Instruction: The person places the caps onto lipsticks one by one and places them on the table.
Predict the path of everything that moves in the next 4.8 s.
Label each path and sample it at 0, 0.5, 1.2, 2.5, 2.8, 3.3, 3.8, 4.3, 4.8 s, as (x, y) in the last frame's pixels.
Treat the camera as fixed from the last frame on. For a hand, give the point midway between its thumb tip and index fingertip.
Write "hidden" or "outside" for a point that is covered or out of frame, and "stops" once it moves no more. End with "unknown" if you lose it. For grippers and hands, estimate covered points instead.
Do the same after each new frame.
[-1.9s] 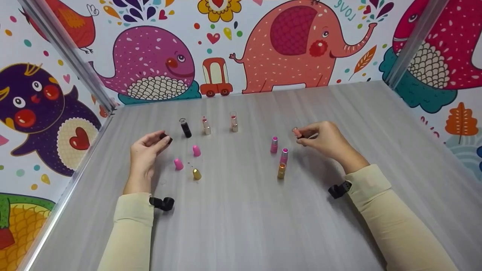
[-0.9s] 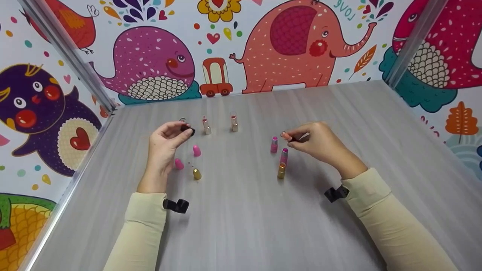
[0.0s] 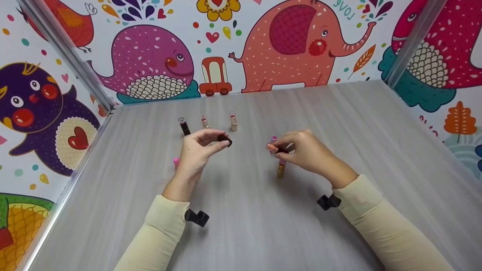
black lipstick cap: (225, 140) (239, 148) (248, 152) (253, 155) stops
black lipstick tube: (277, 149) (271, 155) (268, 159) stops
left hand: (226, 142) (241, 150) (250, 155) (256, 160) stops
right hand: (272, 156) (266, 164) (262, 168) stops

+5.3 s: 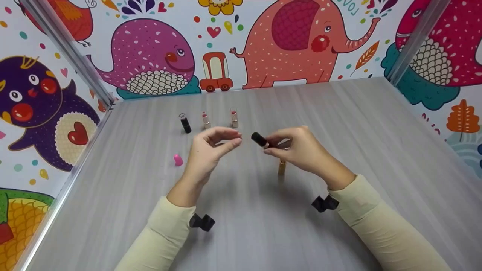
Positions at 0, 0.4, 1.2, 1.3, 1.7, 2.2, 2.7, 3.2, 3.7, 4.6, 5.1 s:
black lipstick cap: (258, 139) (263, 120) (264, 111) (264, 112) (270, 108) (273, 109) (267, 108) (265, 113) (263, 109) stops
black lipstick tube: (268, 146) (269, 129) (266, 123) (266, 124) (270, 120) (274, 120) (269, 119) (266, 123) (262, 118) stops
left hand: (239, 141) (195, 130) (179, 156) (179, 157) (180, 160) stops
right hand: (263, 152) (264, 134) (263, 125) (263, 125) (268, 122) (272, 121) (267, 120) (266, 124) (263, 118) (261, 120) (267, 119)

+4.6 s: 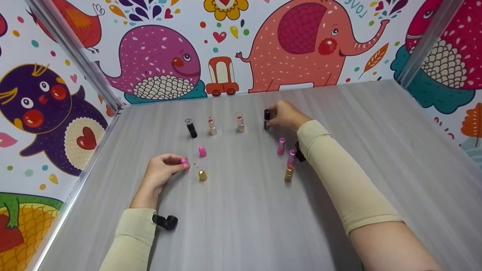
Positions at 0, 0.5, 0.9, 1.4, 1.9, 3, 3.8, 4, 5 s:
pink lipstick cap: (185, 163) (184, 162) (185, 163) (185, 163) (185, 163) (185, 162) (184, 161) (183, 157) (204, 129)
left hand: (187, 166) (187, 166) (187, 166) (188, 166) (188, 167) (188, 166) (187, 164) (186, 160) (203, 129)
right hand: (267, 125) (273, 124) (282, 132) (295, 139) (301, 151) (291, 166) (295, 167) stops

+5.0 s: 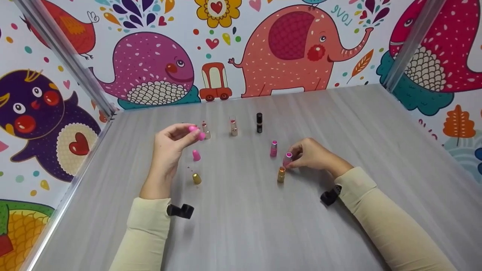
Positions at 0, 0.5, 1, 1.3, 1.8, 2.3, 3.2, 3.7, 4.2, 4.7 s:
pink lipstick cap: (197, 132) (211, 123) (217, 126) (215, 125) (217, 126) (219, 128) (229, 132) (235, 134) (237, 135) (240, 138)
pink lipstick tube: (288, 160) (288, 160) (288, 159) (291, 157) (289, 146) (282, 144) (262, 146) (253, 144) stops
left hand: (197, 132) (209, 123) (216, 125) (214, 125) (216, 126) (218, 127) (229, 131) (235, 135) (236, 135) (240, 138)
right hand: (287, 168) (287, 169) (287, 168) (290, 163) (288, 155) (282, 153) (261, 156) (252, 154) stops

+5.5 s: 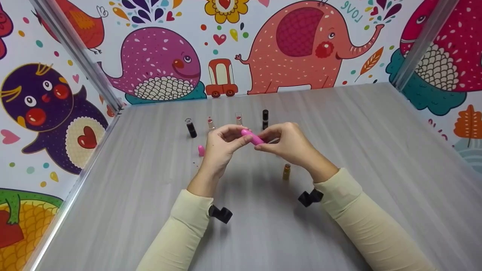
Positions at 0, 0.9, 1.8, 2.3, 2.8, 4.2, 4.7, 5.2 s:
pink lipstick cap: (249, 135) (251, 136) (250, 135) (257, 128) (280, 110) (288, 111) (290, 112) (287, 114)
pink lipstick tube: (258, 142) (259, 142) (258, 141) (262, 135) (282, 118) (289, 121) (290, 121) (285, 122)
left hand: (249, 136) (253, 138) (253, 137) (223, 122) (208, 121) (202, 151) stops
right hand: (255, 148) (255, 149) (252, 147) (258, 138) (279, 119) (288, 119) (290, 119) (286, 122)

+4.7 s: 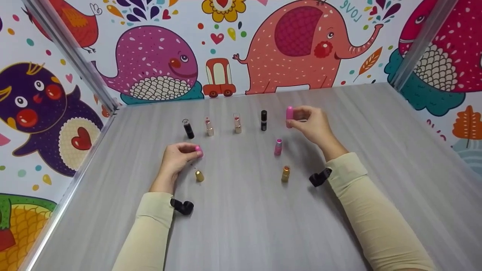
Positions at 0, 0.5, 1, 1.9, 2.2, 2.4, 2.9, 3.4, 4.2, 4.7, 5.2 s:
pink lipstick cap: (199, 151) (198, 150) (198, 151) (198, 151) (197, 151) (198, 151) (198, 151) (198, 151) (198, 151) (197, 150) (200, 137)
left hand: (200, 154) (199, 154) (199, 154) (199, 155) (200, 155) (200, 155) (200, 155) (199, 155) (200, 155) (198, 152) (201, 138)
right hand: (289, 120) (285, 123) (285, 123) (287, 124) (293, 126) (298, 130) (293, 142) (279, 152) (277, 155) stops

